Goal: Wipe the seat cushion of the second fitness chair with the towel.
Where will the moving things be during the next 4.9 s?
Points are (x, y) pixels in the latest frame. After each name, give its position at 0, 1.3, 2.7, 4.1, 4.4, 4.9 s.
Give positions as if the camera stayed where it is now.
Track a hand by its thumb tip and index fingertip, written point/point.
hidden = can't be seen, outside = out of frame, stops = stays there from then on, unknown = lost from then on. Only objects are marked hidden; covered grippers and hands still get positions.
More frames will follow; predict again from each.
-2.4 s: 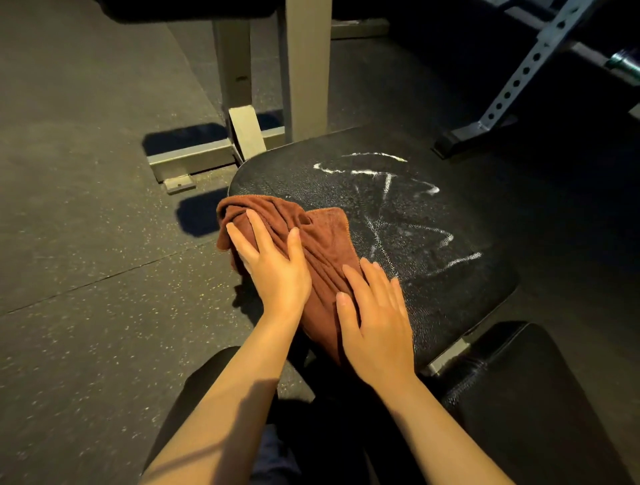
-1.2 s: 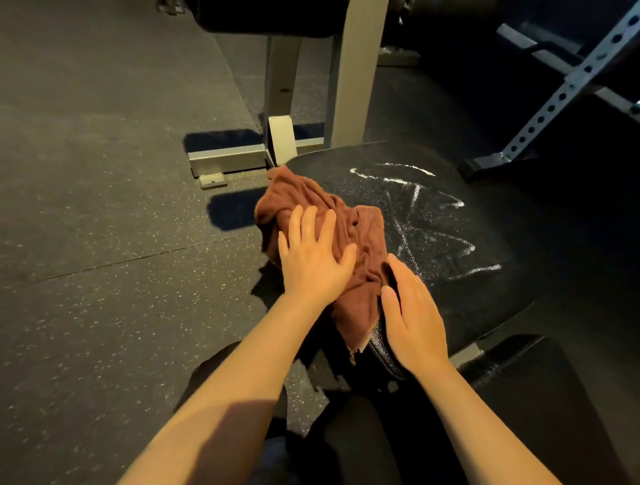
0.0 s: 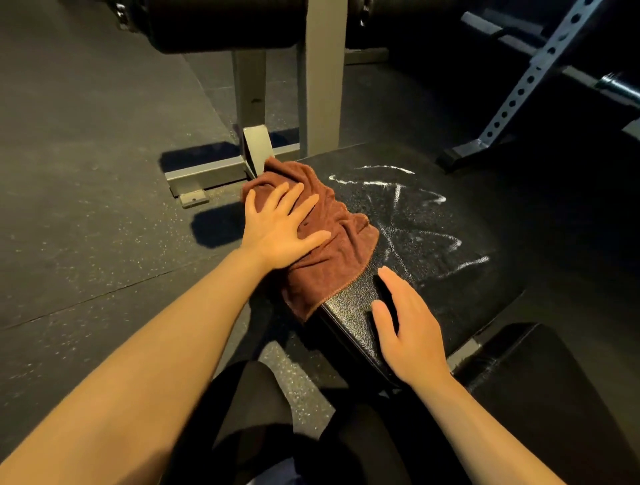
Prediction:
brown towel: (310, 235) (333, 280) (305, 214) (322, 255) (344, 263) (398, 304)
left hand: (329, 231)/(315, 194) (329, 263)/(328, 229) (314, 205)/(331, 188) (355, 303)/(371, 283) (314, 222)/(331, 211) (345, 240)/(352, 225)
right hand: (375, 299)/(376, 267) (348, 271)/(340, 253) (289, 195)/(308, 194) (376, 316)/(386, 297) (328, 252)/(344, 242) (407, 268)/(437, 254)

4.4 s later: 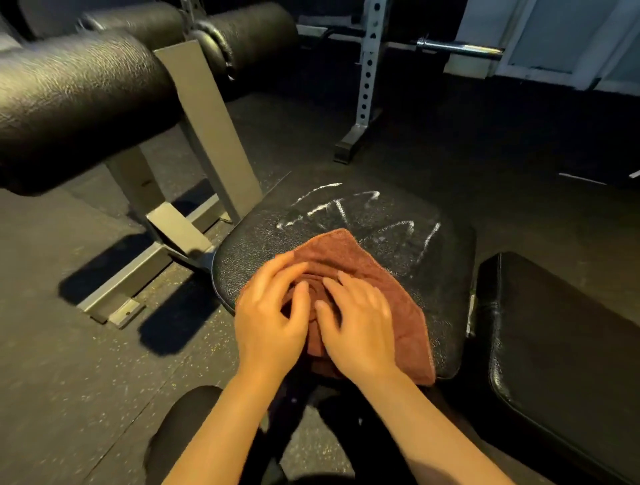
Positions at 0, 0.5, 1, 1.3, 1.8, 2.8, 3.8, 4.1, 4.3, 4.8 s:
brown towel: (345, 300) (401, 304) (409, 239) (407, 237) (407, 284) (420, 248) (432, 259) (427, 299) (428, 301) (425, 294)
left hand: (303, 281)/(307, 262) (330, 278)/(325, 259) (330, 278)/(323, 251) (329, 278)/(321, 250) (326, 276)/(319, 256) (328, 285)/(312, 264) (339, 288)/(329, 270) (338, 282)/(326, 265) (337, 282)/(328, 270) (336, 287)/(334, 283)
right hand: (325, 299)/(328, 279) (393, 271)/(403, 243) (387, 208)/(392, 188) (387, 211)/(392, 191) (400, 278)/(418, 251) (414, 238)/(415, 213) (426, 225)/(440, 212) (419, 282)/(431, 257) (412, 266)/(425, 242) (404, 278)/(397, 250)

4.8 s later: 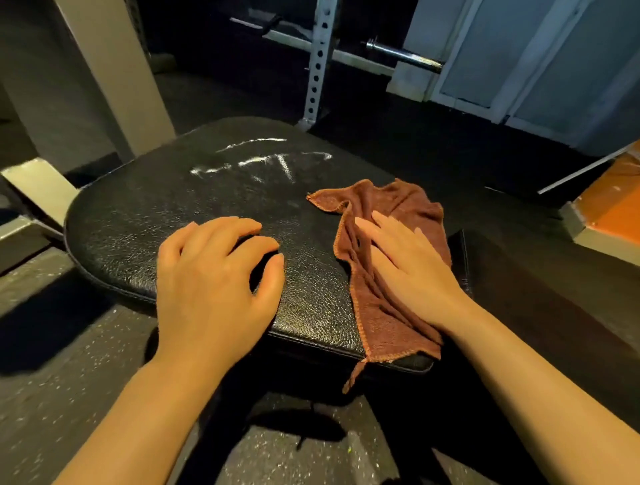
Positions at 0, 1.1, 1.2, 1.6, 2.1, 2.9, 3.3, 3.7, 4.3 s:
brown towel: (390, 265) (359, 283) (349, 285) (324, 281) (335, 282) (277, 267) (221, 238) (266, 264) (268, 258)
left hand: (272, 248)/(270, 247) (184, 251)/(165, 214) (170, 249)/(149, 205) (159, 253)/(151, 195) (179, 246)/(153, 201) (2, 205)/(34, 200) outside (80, 219)/(99, 209) (190, 224)/(200, 212)
right hand: (364, 243)/(356, 210) (312, 375)/(308, 278) (278, 362)/(285, 268) (230, 351)/(233, 258) (282, 371)/(284, 278) (232, 367)/(210, 258) (62, 257)/(90, 168) (239, 360)/(248, 268) (192, 341)/(180, 226)

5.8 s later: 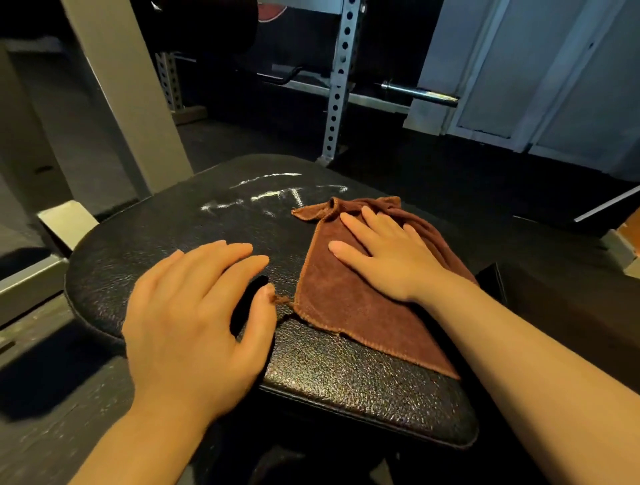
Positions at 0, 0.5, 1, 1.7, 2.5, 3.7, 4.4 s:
brown towel: (380, 280) (397, 315) (407, 248) (406, 286) (394, 329) (371, 337) (346, 232)
left hand: (258, 279)/(257, 260) (253, 280)/(260, 258) (262, 279)/(257, 251) (261, 273)/(256, 248) (263, 279)/(265, 261) (268, 273)/(268, 259) (241, 259)/(250, 255)
right hand: (331, 243)/(339, 213) (359, 273)/(365, 230) (374, 226)/(389, 206) (363, 249)/(381, 216) (352, 365)/(343, 279) (299, 356)/(305, 271) (295, 191)/(308, 167)

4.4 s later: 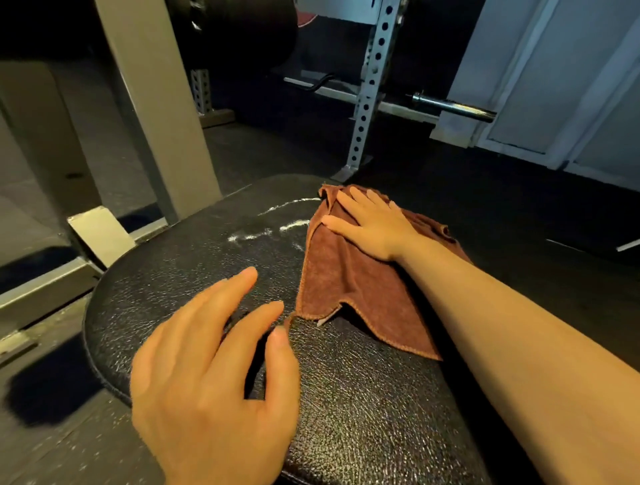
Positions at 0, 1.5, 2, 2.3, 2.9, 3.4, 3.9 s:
brown towel: (375, 265) (324, 241) (319, 331) (305, 366) (291, 292) (355, 285) (337, 323)
left hand: (270, 320)/(280, 309) (205, 317)/(237, 305) (203, 313)/(228, 297) (101, 307)/(142, 291) (144, 286)/(162, 264) (162, 299)/(190, 282) (137, 283)/(174, 258)
right hand: (325, 219)/(338, 192) (261, 210)/(275, 179) (227, 353)/(235, 274) (178, 404)/(181, 305) (239, 209)/(258, 186) (338, 233)/(364, 217) (243, 368)/(219, 299)

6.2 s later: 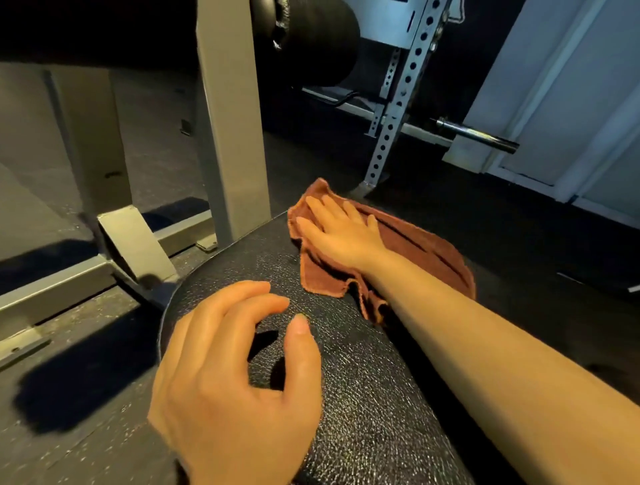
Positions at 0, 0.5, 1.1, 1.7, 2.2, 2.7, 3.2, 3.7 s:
brown towel: (370, 250) (338, 281) (456, 322) (338, 360) (523, 366) (539, 453) (639, 473) (585, 472)
left hand: (296, 310)/(292, 298) (292, 317)/(288, 293) (270, 308)/(286, 299) (19, 300)/(63, 287) (451, 424)/(442, 389) (490, 446)/(472, 417) outside/(574, 484) outside/(521, 434)
right hand: (298, 218)/(307, 195) (295, 245)/(300, 213) (380, 282)/(389, 251) (175, 437)/(187, 309) (492, 334)/(491, 298) (540, 414)/(517, 379) outside (524, 425)/(507, 387)

